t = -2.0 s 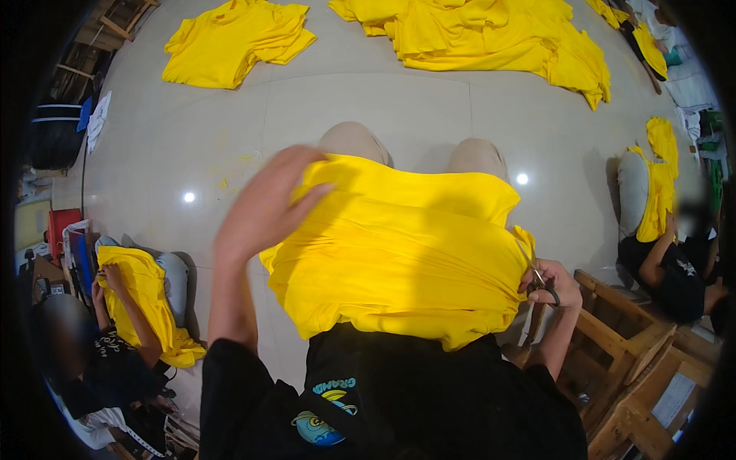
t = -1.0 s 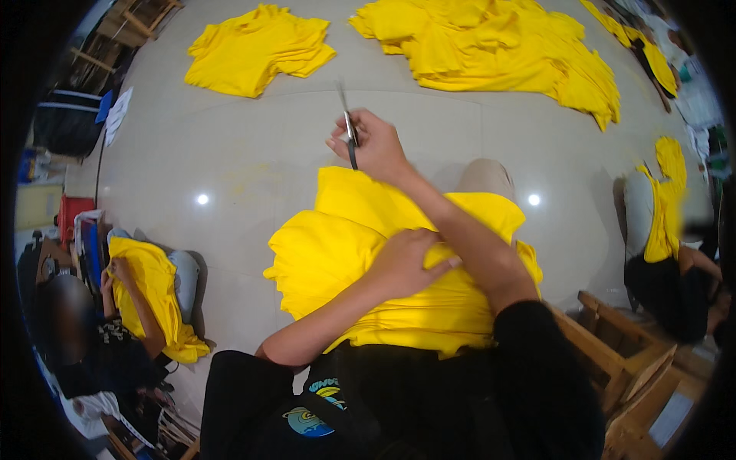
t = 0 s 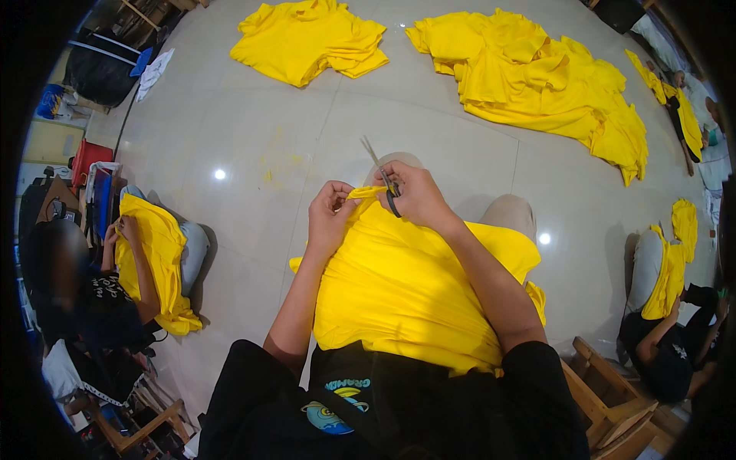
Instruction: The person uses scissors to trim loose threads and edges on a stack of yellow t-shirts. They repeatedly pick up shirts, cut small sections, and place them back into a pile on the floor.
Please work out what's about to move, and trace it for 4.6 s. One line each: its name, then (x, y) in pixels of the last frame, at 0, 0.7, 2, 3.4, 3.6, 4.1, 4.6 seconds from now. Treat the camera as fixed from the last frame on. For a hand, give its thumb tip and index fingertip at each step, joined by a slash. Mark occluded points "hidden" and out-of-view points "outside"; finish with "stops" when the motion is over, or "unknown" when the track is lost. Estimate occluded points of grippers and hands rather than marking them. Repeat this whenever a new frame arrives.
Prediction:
black-handled scissors: (384, 179) (375, 206) (383, 182) (387, 187) (382, 187) (383, 185) (386, 177)
right hand: (380, 194)/(381, 179) (365, 220)/(366, 205) (374, 197)/(372, 183) (372, 192)/(374, 186) (368, 197)/(370, 187) (369, 196)/(370, 186) (371, 187)/(376, 179)

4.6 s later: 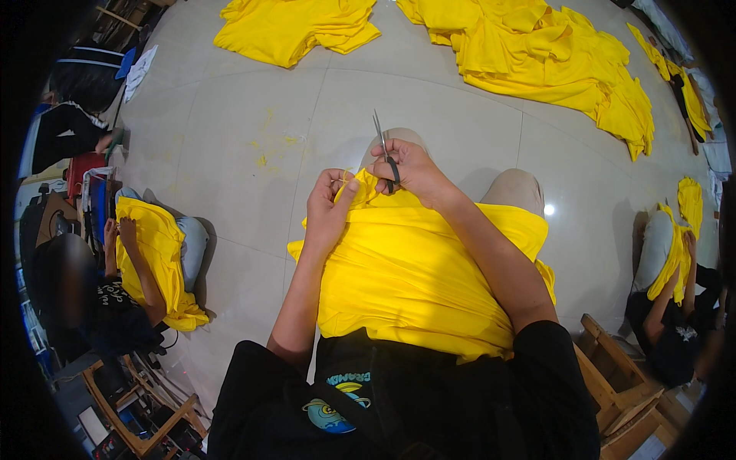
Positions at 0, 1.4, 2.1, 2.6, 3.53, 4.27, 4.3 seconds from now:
black-handled scissors: (385, 154) (383, 202) (366, 194) (366, 192) (370, 190) (387, 199) (388, 200)
right hand: (369, 166)/(374, 157) (380, 216)/(382, 219) (357, 198)/(360, 209) (356, 188)/(362, 208) (365, 187)/(365, 205) (390, 206)/(389, 219) (389, 208)/(388, 220)

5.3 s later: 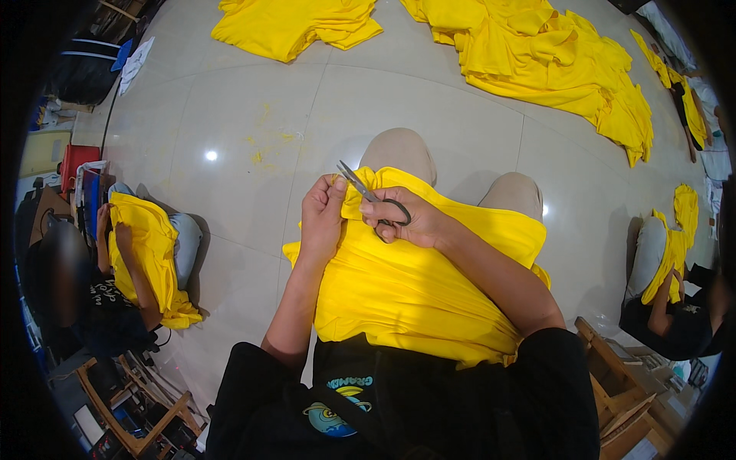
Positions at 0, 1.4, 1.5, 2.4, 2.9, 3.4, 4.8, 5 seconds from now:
black-handled scissors: (370, 198) (368, 198) (367, 199) (383, 190) (395, 193) (386, 209) (402, 189) (406, 199)
left hand: (339, 178)/(349, 183) (336, 181)/(342, 186) (336, 181)/(342, 187) (343, 176)/(351, 178) (368, 197)/(364, 187) (367, 202)/(365, 185) (360, 157)/(355, 156) (355, 154)/(350, 156)
right hand: (363, 205)/(367, 213) (362, 206)/(366, 214) (360, 209)/(367, 218) (364, 207)/(374, 193) (382, 214)/(377, 196) (380, 232)/(361, 190) (401, 215)/(403, 185) (408, 228)/(409, 198)

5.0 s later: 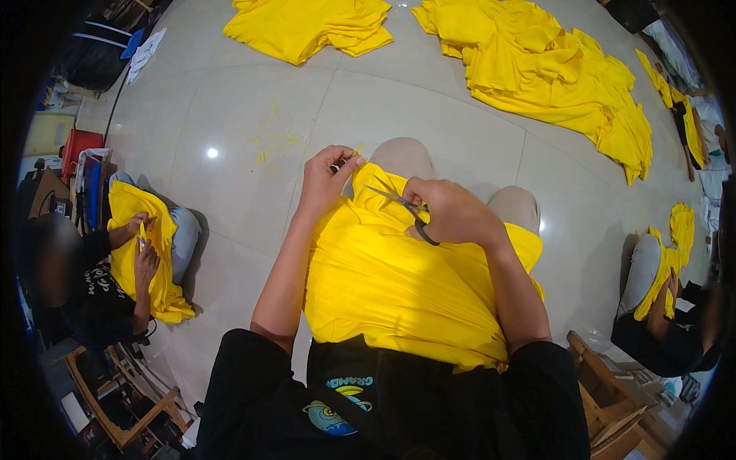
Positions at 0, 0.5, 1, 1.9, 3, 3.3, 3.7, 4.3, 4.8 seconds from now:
black-handled scissors: (408, 206) (403, 199) (427, 181) (391, 201) (389, 201) (390, 201) (390, 202) (392, 199) (463, 144)
left hand: (360, 160)/(355, 161) (361, 161)/(359, 165) (359, 159)/(361, 167) (354, 166)/(358, 172) (359, 180)/(359, 185) (359, 179)/(360, 186) (359, 179)/(361, 185) (350, 174)/(353, 179) (304, 156)/(296, 150)
right hand: (409, 235)/(411, 205) (391, 224)/(383, 200) (415, 199)/(405, 186) (383, 209)/(382, 218) (378, 209)/(378, 217) (378, 210)/(378, 218) (377, 209)/(377, 218) (383, 205)/(385, 216) (447, 151)/(443, 155)

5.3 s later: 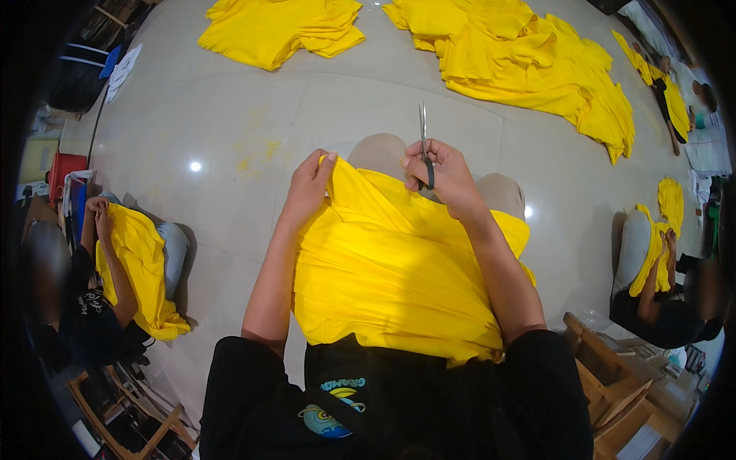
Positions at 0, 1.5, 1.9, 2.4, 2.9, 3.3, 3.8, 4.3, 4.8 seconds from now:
black-handled scissors: (425, 154) (539, 232) (577, 273) (553, 297) (554, 291) (573, 271) (572, 255) (568, 249) (555, 244)
stack of yellow t-shirts: (398, 269) (419, 279) (410, 286) (401, 286) (402, 284) (405, 281) (408, 272) stops
left hand: (335, 158)/(337, 168) (331, 197)/(327, 191) (295, 211)/(296, 204) (295, 240)/(299, 215) (296, 230)/(301, 206) (300, 190)/(300, 177) (316, 168)/(317, 159) (309, 156)/(307, 145) (318, 188)/(322, 185)
right hand: (404, 159)/(408, 156) (525, 238)/(534, 236) (553, 282)/(562, 265) (537, 315)/(543, 302) (541, 314)/(543, 299) (557, 278)/(560, 272) (557, 253)/(562, 248) (551, 247)/(558, 241) (542, 243)/(548, 244)

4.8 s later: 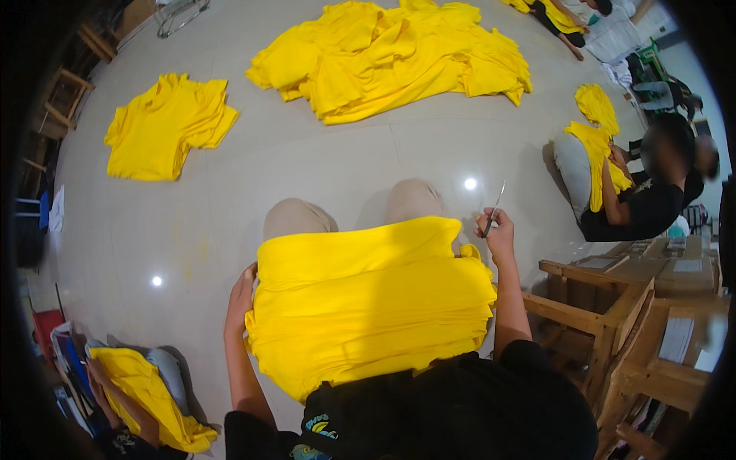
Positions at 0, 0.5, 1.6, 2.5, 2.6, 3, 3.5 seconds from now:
black-handled scissors: (492, 214) (488, 256) stops
stack of yellow t-shirts: (368, 301) (365, 302) (376, 309) (369, 283) (364, 285) (358, 282) (355, 270)
left hand: (254, 271)/(258, 265) (256, 350)/(264, 340) (308, 363)/(288, 331) (260, 310)/(246, 281) (290, 335)/(274, 305) (253, 303)/(251, 286) (259, 294)/(247, 286)
right hand: (478, 220)/(486, 217) (479, 259)/(496, 257) (460, 332)/(458, 307) (463, 276)/(477, 233) (446, 305)/(457, 256) (472, 277)/(466, 263) (466, 234)/(478, 229)

